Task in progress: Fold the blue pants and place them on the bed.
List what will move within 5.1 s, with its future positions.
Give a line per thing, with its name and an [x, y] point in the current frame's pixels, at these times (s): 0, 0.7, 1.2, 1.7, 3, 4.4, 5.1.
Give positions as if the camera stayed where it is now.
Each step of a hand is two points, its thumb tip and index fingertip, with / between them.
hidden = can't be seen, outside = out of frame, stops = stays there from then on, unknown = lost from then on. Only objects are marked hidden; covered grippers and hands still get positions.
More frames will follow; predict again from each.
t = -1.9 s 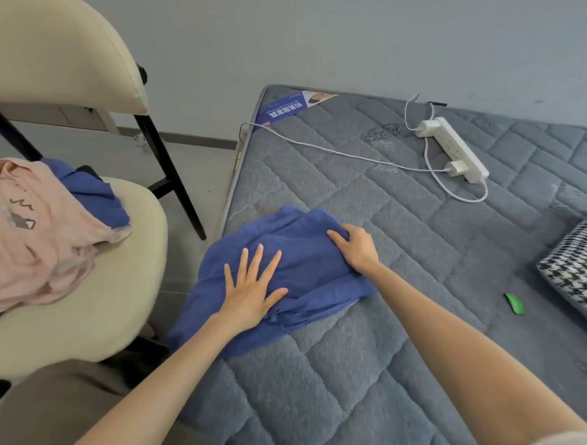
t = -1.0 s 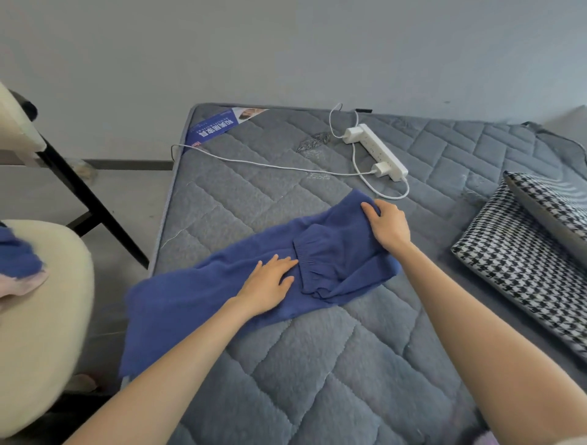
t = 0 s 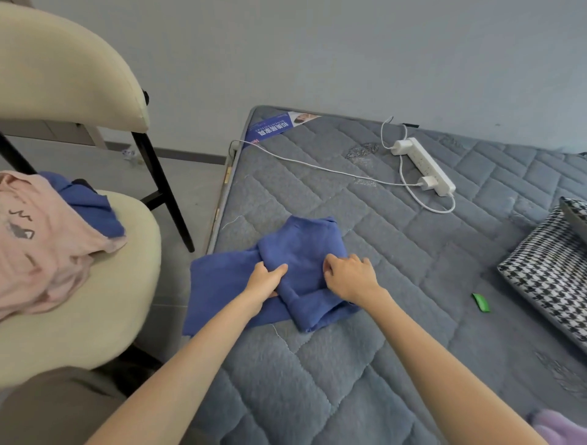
blue pants: [280, 275] [285, 275] [286, 280] [281, 283] [295, 283] [247, 293] [242, 294]
left hand: [285, 264]/[277, 265] [291, 286]/[285, 268] [289, 287]/[278, 271] [288, 288]/[271, 266] [291, 277]/[277, 258] [220, 266]/[200, 248] [234, 242]/[238, 247]
right hand: [327, 266]/[331, 267] [380, 294]/[375, 287] [364, 331]/[365, 320] [341, 338]/[350, 311] [343, 264]/[357, 270] [304, 298]/[289, 280] [294, 311]/[302, 315]

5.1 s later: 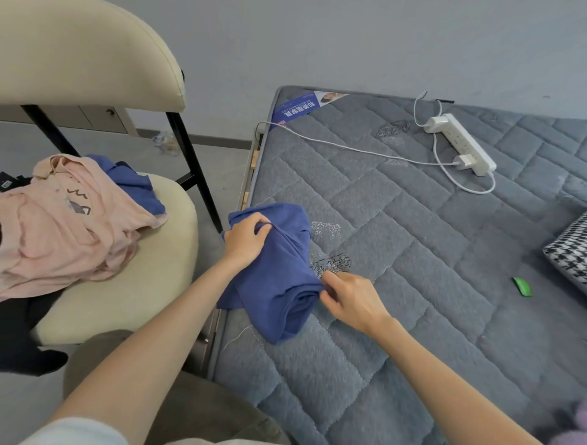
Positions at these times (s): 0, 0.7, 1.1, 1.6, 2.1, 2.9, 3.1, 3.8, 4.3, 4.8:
blue pants: [275, 271] [293, 217] [288, 183] [332, 240] [323, 240] [233, 143] outside hidden hidden hidden
left hand: [266, 221]/[270, 226] [287, 125]/[294, 125] [283, 36]/[301, 30] [295, 234]/[281, 201] [324, 304]/[316, 245] outside unknown
right hand: [325, 288]/[334, 292] [379, 181]/[374, 179] [327, 190]/[328, 209] [352, 156]/[349, 155] [339, 304]/[348, 253] outside outside unknown

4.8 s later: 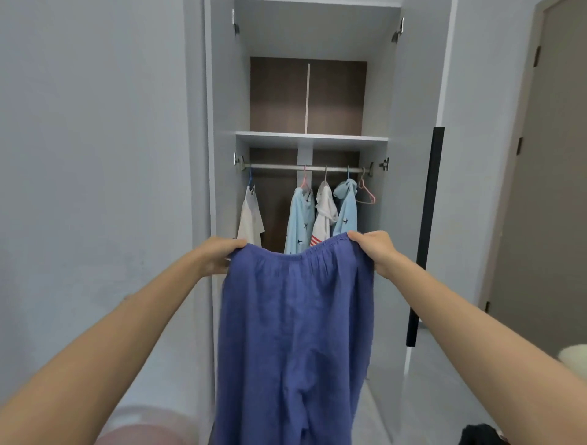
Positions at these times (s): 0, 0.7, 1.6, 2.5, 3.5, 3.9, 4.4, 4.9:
blue pants: [293, 339] [318, 356] [333, 344] [310, 348] [364, 376] [407, 431] outside outside
left hand: [250, 242]/[249, 252] [319, 243]/[327, 252] [330, 263]/[311, 253] [311, 216]/[307, 218] [354, 234]/[353, 238] [449, 291]/[440, 296] outside unknown
right hand: [345, 233]/[351, 246] [327, 265]/[331, 268] [347, 233]/[344, 242] [373, 233]/[360, 239] [427, 244]/[412, 249] [517, 301]/[495, 300] outside unknown

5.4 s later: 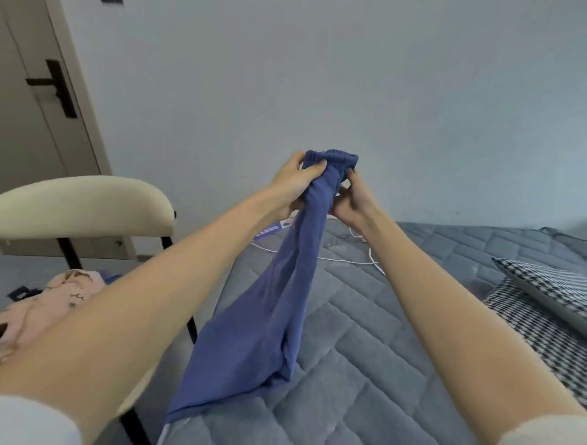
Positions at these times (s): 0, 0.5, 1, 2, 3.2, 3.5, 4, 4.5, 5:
blue pants: [271, 317] [311, 358] [266, 369] [264, 370] [287, 363] [253, 364] [234, 368] [231, 377] [235, 376]
left hand: [323, 162]/[320, 162] [353, 256]/[350, 260] [233, 340]/[232, 344] [243, 373]/[247, 351] [277, 358]/[283, 340] [221, 337]/[228, 331] [174, 352]/[191, 355] [193, 361]/[193, 355] [207, 356]/[201, 361]
right hand: [341, 165]/[326, 169] [364, 237]/[354, 240] [246, 300]/[240, 303] [309, 336]/[325, 353] [349, 307]/[350, 321] [273, 301]/[274, 315] [205, 343]/[201, 346] [246, 363]/[252, 339] [250, 350]/[265, 357]

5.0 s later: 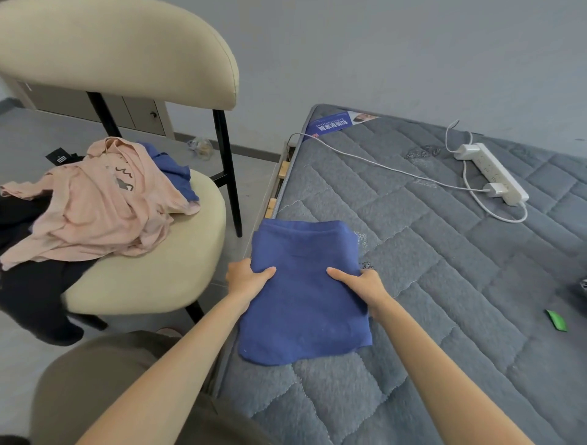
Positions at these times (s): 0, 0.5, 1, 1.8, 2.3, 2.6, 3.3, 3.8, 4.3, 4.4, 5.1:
blue pants: [305, 292] [310, 290] [308, 298] [321, 282] [316, 297] [316, 303] [320, 295] [370, 284] [371, 272] stops
left hand: [273, 264]/[265, 268] [284, 253]/[251, 233] [277, 294]/[278, 262] [282, 250]/[280, 251] [304, 284]/[304, 259] [303, 295]/[301, 267] [293, 294]/[290, 269] [337, 274]/[338, 259] [342, 294]/[344, 268] [341, 293]/[343, 268] [205, 235]/[204, 208]
right hand: [326, 269]/[339, 278] [345, 263]/[379, 244] [337, 313]/[331, 263] [362, 266]/[378, 255] [323, 283]/[318, 260] [330, 298]/[328, 273] [351, 289]/[373, 265] [408, 286]/[436, 270] [379, 291]/[383, 265] [380, 290]/[382, 264] [291, 244]/[288, 214]

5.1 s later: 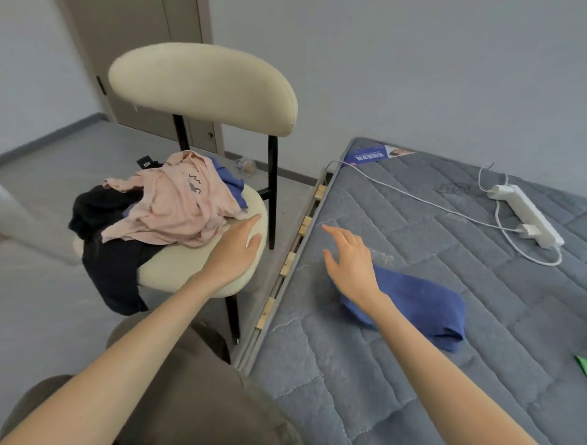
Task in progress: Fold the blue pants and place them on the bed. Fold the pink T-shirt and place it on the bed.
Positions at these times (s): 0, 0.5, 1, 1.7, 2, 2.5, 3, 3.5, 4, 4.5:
pink T-shirt with cat print: [176, 202] [176, 202] [179, 202] [156, 199] [166, 221] [183, 226] [178, 221] [148, 181] [111, 167] [50, 158]
left hand: [257, 233]/[258, 212] [118, 224]/[114, 202] [138, 213]/[137, 208] [85, 195]/[87, 208] [123, 243]/[109, 234] [172, 211]/[172, 196] [170, 203]/[171, 188] [109, 123]/[37, 76] outside outside
right hand: [326, 249]/[326, 224] [202, 218]/[197, 199] [203, 207]/[202, 205] [195, 197]/[188, 194] [192, 242]/[188, 236] [216, 212]/[228, 198] [216, 147]/[209, 157] outside/[111, 5] outside outside

